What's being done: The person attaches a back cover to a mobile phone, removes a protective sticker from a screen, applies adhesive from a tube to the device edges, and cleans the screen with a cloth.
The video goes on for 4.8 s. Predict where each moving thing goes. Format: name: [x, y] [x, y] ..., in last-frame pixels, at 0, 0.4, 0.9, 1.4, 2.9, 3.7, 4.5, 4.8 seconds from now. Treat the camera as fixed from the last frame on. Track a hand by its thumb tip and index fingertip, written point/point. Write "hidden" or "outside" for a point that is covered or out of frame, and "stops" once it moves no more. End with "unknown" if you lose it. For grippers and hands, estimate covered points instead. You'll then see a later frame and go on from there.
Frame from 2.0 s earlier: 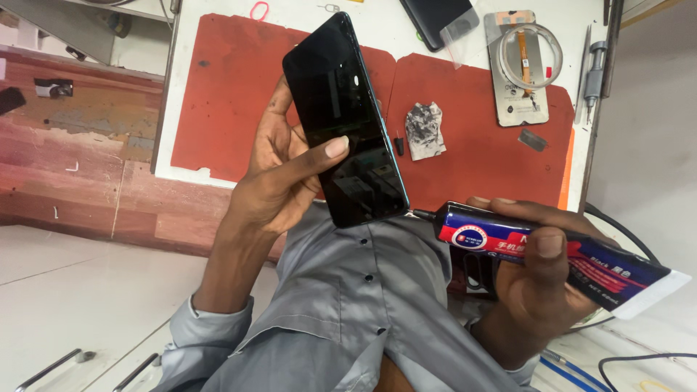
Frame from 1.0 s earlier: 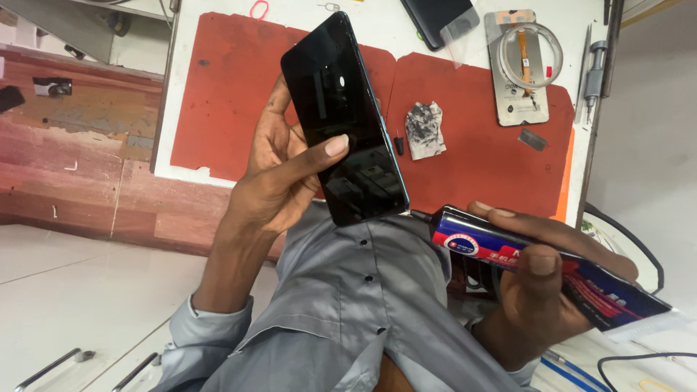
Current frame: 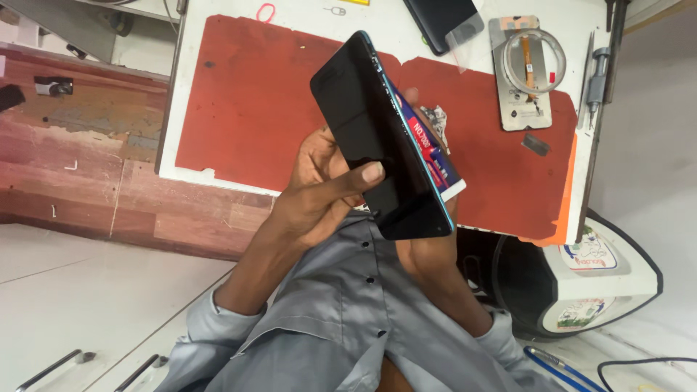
blue-edged smartphone: [380, 139] [328, 126] [367, 177] [387, 201] [389, 213] stops
blue and red adhesive tube: [425, 147] [357, 118] [395, 152] [427, 176] [431, 185] [434, 183] hidden hidden
small black tube cap with pin: [406, 149] [408, 150] [444, 146] [507, 132] [460, 126] [457, 142] [466, 142] [470, 141]
left hand: [373, 171]/[382, 136] [336, 161]/[348, 113] [375, 212]/[386, 141] [386, 238]/[406, 170] [385, 248]/[415, 168] [383, 244]/[397, 200] [384, 247]/[388, 209] [383, 249]/[389, 212]
right hand: [444, 164]/[422, 136] [392, 158]/[402, 138] [432, 156]/[438, 127] [518, 144]/[507, 103] [484, 111]/[462, 96] [459, 137]/[459, 122] [483, 152]/[453, 140] [488, 119]/[472, 109]

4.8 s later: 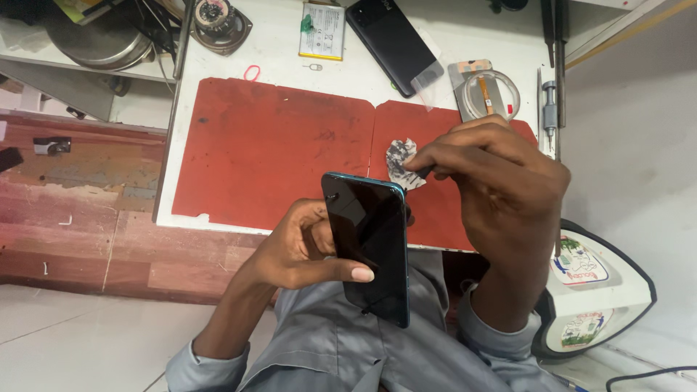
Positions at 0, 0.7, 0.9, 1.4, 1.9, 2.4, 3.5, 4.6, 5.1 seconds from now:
blue-edged smartphone: [367, 245] [367, 247] [367, 247] [367, 246] [367, 247] [365, 247] [365, 242] [298, 136] [293, 143]
blue and red adhesive tube: hidden hidden hidden hidden hidden hidden hidden [380, 104] [374, 83]
small black tube cap with pin: [424, 172] [419, 177] [419, 178] [418, 178] [417, 185] [413, 186] hidden [377, 28] [317, 48]
left hand: [364, 275]/[367, 239] [363, 276]/[362, 244] [363, 276]/[358, 247] [362, 276]/[362, 242] [361, 278]/[363, 242] [360, 278]/[363, 240] [360, 270]/[365, 235] [296, 151]/[293, 121] [293, 151]/[289, 127]
right hand: [439, 153]/[421, 146] [432, 163]/[418, 155] [430, 164]/[417, 154] [431, 162]/[417, 154] [444, 170]/[419, 163] [444, 162]/[419, 163] [406, 184]/[398, 168] [372, 134]/[394, 70] [408, 119]/[419, 84]

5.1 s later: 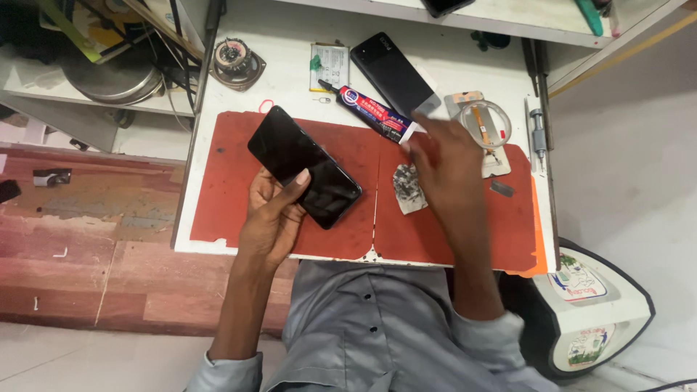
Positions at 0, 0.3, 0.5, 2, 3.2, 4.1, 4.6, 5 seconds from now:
blue-edged smartphone: [304, 167] [303, 163] [305, 164] [292, 161] [364, 184] [397, 215] [420, 173] [406, 190]
stained white cloth: [408, 188] [408, 188] [402, 190] [345, 158] [345, 178] stops
left hand: [304, 174]/[299, 152] [302, 172]/[298, 151] [303, 173]/[297, 151] [287, 168]/[288, 152] [376, 188]/[366, 162] [411, 225]/[409, 188] [106, 119]/[108, 156] [123, 109]/[129, 111]
right hand: [407, 144]/[416, 113] [403, 189]/[413, 152] [403, 184]/[403, 170] [359, 178]/[355, 167] [383, 209]/[389, 190] [396, 201]/[402, 187] [433, 161]/[434, 144] [415, 173]/[412, 157]

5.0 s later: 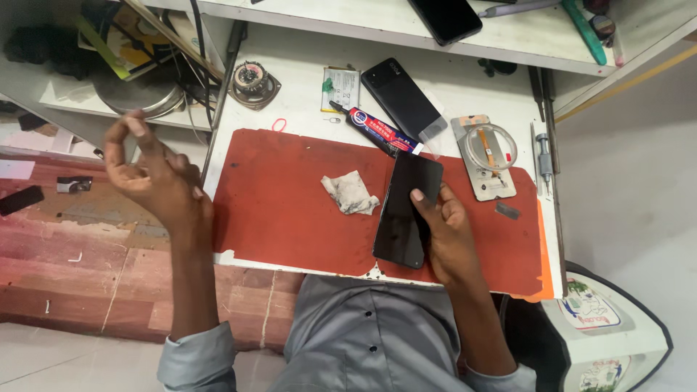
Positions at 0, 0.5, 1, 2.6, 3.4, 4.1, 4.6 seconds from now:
blue-edged smartphone: [407, 209] [406, 215] [405, 217] [402, 220] [396, 223] [424, 194] [403, 199]
small bottle with silver top: hidden hidden hidden hidden hidden [274, 138] [278, 153]
left hand: [143, 130]/[149, 132] [231, 123]/[217, 107] [244, 106]/[231, 94] unknown
right hand: [416, 192]/[413, 177] [414, 200]/[416, 180] [411, 199]/[414, 180] [407, 207]/[414, 185] [403, 211]/[413, 184] [431, 179]/[437, 146] [404, 197]/[420, 152]

